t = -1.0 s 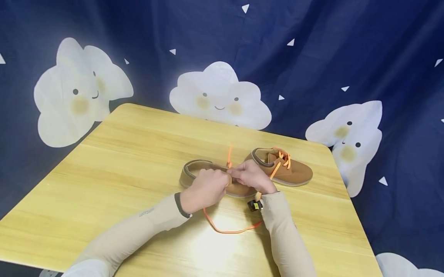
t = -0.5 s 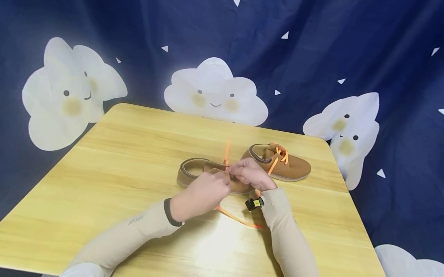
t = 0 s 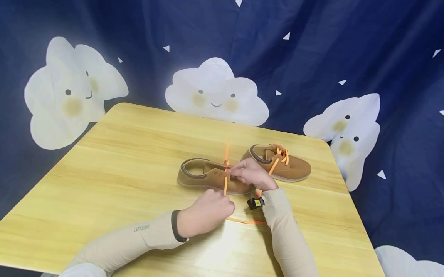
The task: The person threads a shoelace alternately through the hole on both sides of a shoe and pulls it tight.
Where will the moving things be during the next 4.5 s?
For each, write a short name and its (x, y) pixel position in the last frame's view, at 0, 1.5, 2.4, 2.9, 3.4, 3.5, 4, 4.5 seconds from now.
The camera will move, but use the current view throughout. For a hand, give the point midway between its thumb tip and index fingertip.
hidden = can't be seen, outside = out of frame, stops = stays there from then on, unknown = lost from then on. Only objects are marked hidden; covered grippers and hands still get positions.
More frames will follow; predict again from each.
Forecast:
orange shoelace: (226, 189) (222, 193) (220, 188) (221, 188) (221, 187) (221, 188) (221, 185) (223, 180)
left hand: (221, 213) (215, 175) stops
right hand: (227, 173) (226, 150) (228, 135) (221, 142) (219, 144) (220, 142) (232, 123) (246, 117)

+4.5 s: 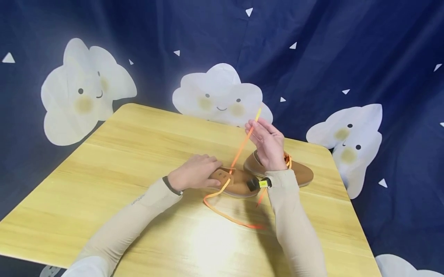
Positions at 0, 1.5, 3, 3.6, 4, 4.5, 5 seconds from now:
orange shoelace: (228, 181) (228, 183) (222, 190) stops
right hand: (252, 121) (246, 154) (228, 185) (227, 187) (226, 186) (224, 183) (232, 185)

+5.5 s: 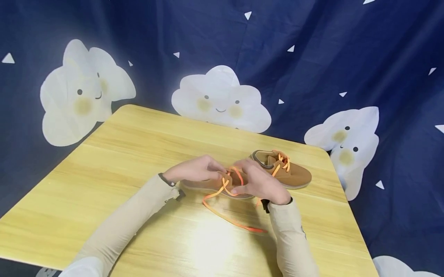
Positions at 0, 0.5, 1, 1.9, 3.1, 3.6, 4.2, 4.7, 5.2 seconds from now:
orange shoelace: (223, 189) (224, 186) (226, 185) (225, 186) (223, 189) (216, 209) (225, 191) stops
left hand: (223, 177) (225, 168) (228, 159) (209, 139) (223, 181) (225, 179) (215, 171) (216, 176) (214, 175)
right hand: (229, 184) (238, 193) (240, 191) (240, 189) (229, 179) (233, 178) (227, 180) (229, 183) (226, 184)

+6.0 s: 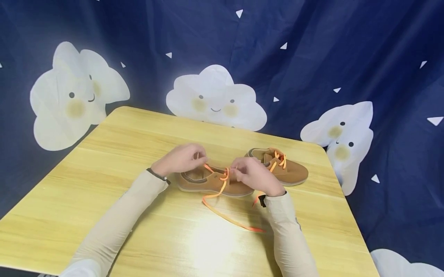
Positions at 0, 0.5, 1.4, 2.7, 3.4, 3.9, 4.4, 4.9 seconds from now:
orange shoelace: (223, 188) (223, 187) (223, 186) (223, 188) (222, 194) (237, 193) (221, 190) (233, 191)
left hand: (205, 163) (209, 160) (209, 147) (207, 151) (227, 202) (234, 175) (222, 191) (233, 182)
right hand: (229, 174) (234, 187) (233, 182) (232, 179) (236, 181) (231, 188) (232, 186) (227, 182)

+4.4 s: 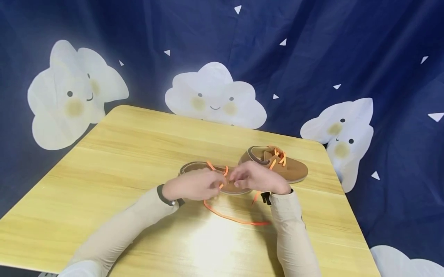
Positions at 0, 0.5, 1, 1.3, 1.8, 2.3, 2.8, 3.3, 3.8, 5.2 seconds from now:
orange shoelace: (221, 189) (232, 189) (236, 171) (244, 160) (231, 163) (229, 162) (229, 162) (231, 179) (228, 179) (225, 178)
left hand: (221, 190) (232, 180) (233, 170) (235, 183) (233, 163) (231, 158) (230, 159) (227, 168) (214, 177) (227, 176)
right hand: (231, 185) (226, 180) (233, 156) (242, 144) (230, 155) (227, 162) (228, 155) (226, 155) (225, 156) (222, 162)

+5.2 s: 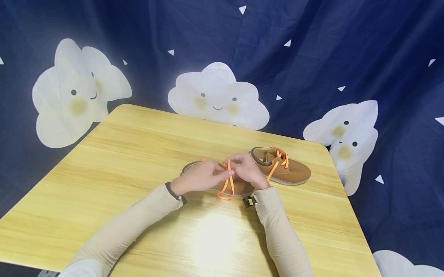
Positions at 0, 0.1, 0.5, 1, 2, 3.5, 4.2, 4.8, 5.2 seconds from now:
orange shoelace: (228, 179) (228, 179) (229, 182) (229, 184) (229, 183) (228, 177) (219, 185) (216, 189) (218, 185)
left hand: (229, 177) (229, 176) (224, 174) (222, 174) (223, 179) (222, 202) (200, 237) (210, 181) (223, 170)
right hand: (224, 163) (226, 163) (232, 180) (231, 187) (231, 186) (232, 185) (234, 181) (234, 180) (226, 181)

